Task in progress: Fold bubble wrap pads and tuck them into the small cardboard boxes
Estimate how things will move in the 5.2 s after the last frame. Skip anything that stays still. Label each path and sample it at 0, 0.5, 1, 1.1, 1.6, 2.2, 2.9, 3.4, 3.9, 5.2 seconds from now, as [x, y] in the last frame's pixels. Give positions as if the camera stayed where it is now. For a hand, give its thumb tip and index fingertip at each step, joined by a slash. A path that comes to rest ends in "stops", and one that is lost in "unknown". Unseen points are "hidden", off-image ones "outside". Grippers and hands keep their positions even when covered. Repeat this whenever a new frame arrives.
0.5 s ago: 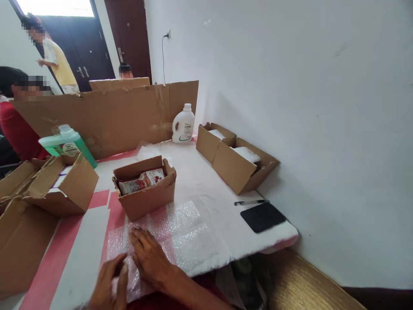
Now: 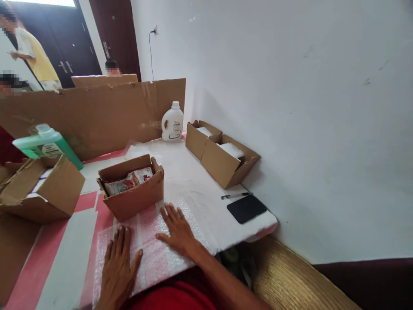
clear bubble wrap sheet: [148, 248] [150, 246] [147, 243] [145, 248] [146, 245] [150, 254] [147, 240] [145, 241] [145, 240] [142, 244]
left hand: [136, 251]/[128, 230] [101, 270]/[101, 248] [135, 243]/[129, 223] [125, 247]/[117, 227] [114, 299]/[107, 265] [92, 301]/[104, 280] [104, 260]/[101, 262] [138, 273]/[139, 249] [140, 273]/[137, 247] [95, 300]/[107, 284]
right hand: [157, 235]/[161, 209] [176, 221]/[188, 199] [152, 232]/[155, 207] [161, 226]/[165, 204] [192, 260]/[184, 230] [204, 249]/[193, 245] [190, 217]/[192, 216] [131, 281]/[137, 239] [166, 252]/[169, 222] [114, 286]/[121, 287]

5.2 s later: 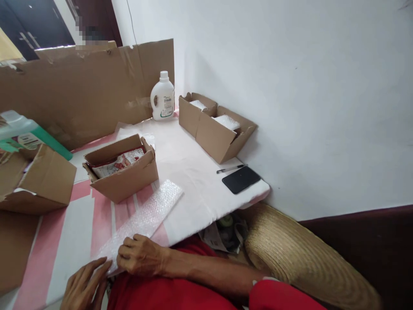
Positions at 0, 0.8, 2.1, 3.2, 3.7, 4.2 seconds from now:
clear bubble wrap sheet: [142, 224] [167, 204] [167, 206] [165, 206] [166, 198] [149, 140]
left hand: [103, 276]/[112, 262] [166, 224]/[167, 208] [158, 230]/[164, 225] [175, 222]/[170, 201] [164, 209]/[168, 203] [123, 190]/[108, 174]
right hand: [119, 263]/[125, 262] [175, 199]/[174, 193] [183, 222]/[174, 208] [163, 212]/[163, 191] [172, 210]/[170, 201] [158, 144]/[155, 145]

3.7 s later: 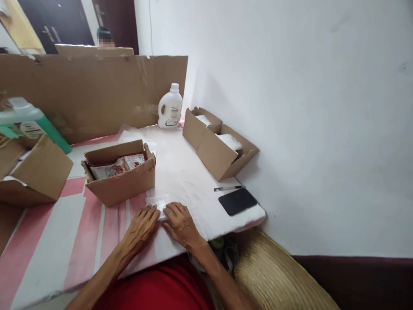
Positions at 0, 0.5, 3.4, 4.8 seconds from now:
cardboard box with snack packets: [121, 172] [121, 172] [183, 152] [184, 135]
clear bubble wrap sheet: [159, 208] [153, 149] [188, 147] [188, 128]
left hand: [155, 219]/[161, 213] [118, 194]/[105, 176] [163, 149]/[159, 141] [113, 215]/[112, 205]
right hand: [164, 222]/[162, 212] [162, 154]/[158, 155] [188, 178]/[206, 166] [127, 192]/[124, 182]

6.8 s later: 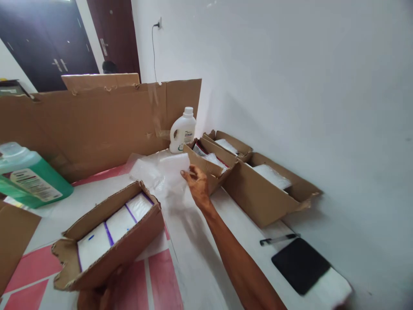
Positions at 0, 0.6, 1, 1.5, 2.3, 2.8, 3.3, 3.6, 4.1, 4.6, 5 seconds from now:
clear bubble wrap sheet: [176, 172] [204, 255] outside outside outside outside outside outside outside outside outside
right hand: [182, 170]/[183, 166] [219, 260]/[227, 257] outside outside outside outside/[186, 304] outside outside/[131, 303] outside/[165, 271] unknown

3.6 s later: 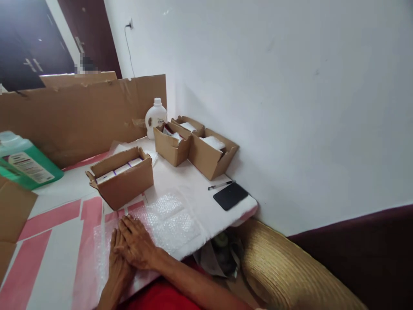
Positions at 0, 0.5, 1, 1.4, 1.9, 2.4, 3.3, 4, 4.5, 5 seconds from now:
clear bubble wrap sheet: [147, 234] [146, 239] [144, 238] [143, 240] [146, 257] [140, 239] [144, 234] [140, 233] [136, 229] [142, 237]
left hand: [136, 242]/[138, 225] [136, 236]/[130, 219] [127, 238]/[114, 224] [91, 277]/[82, 253] outside/[106, 287] [95, 275]/[95, 272] [143, 249]/[142, 229] [113, 262]/[95, 243] [95, 270]/[107, 258] [111, 282]/[117, 266]
right hand: [111, 252]/[117, 221] [135, 232]/[141, 208] unknown

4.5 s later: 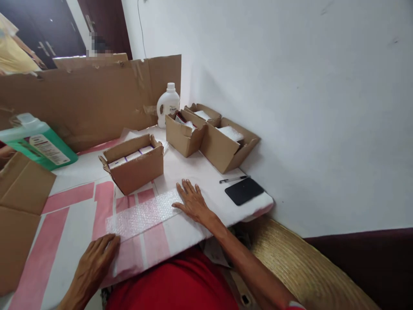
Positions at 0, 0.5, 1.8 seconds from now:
clear bubble wrap sheet: [146, 215] [151, 223] [171, 205]
left hand: [108, 248]/[118, 239] [123, 262]/[128, 248] [165, 230]/[170, 220]
right hand: [173, 204]/[177, 184] [131, 247]/[134, 248] [168, 203]/[169, 198]

